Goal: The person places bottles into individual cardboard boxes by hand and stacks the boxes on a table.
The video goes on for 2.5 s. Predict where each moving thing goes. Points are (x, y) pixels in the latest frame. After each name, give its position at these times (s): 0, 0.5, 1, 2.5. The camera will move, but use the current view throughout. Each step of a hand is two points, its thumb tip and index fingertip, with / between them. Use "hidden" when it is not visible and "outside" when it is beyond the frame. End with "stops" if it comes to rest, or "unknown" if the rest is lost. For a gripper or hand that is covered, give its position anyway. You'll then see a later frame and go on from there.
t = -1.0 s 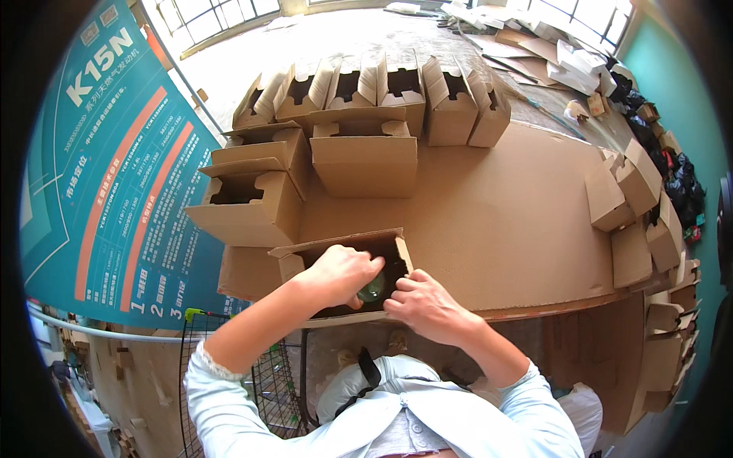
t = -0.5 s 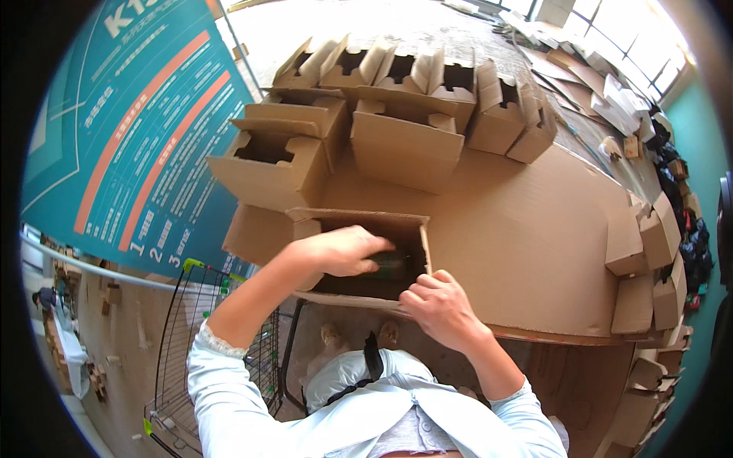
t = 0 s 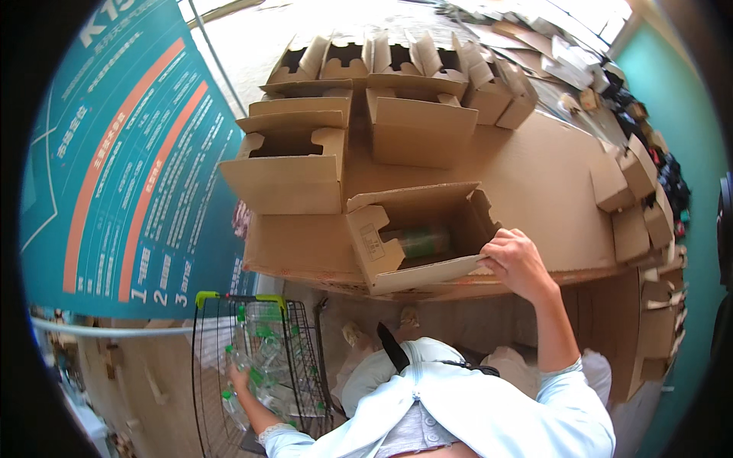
clear plastic bottle with green cap: hidden hidden (243, 399) (420, 244)
left hand: (248, 368)/(239, 363) (265, 382)/(257, 375) (232, 394)/(224, 398) (390, 292)/(374, 264)
right hand: (481, 263)/(490, 262) (487, 266)/(491, 260) (480, 264)/(487, 259) (465, 268)/(462, 248)

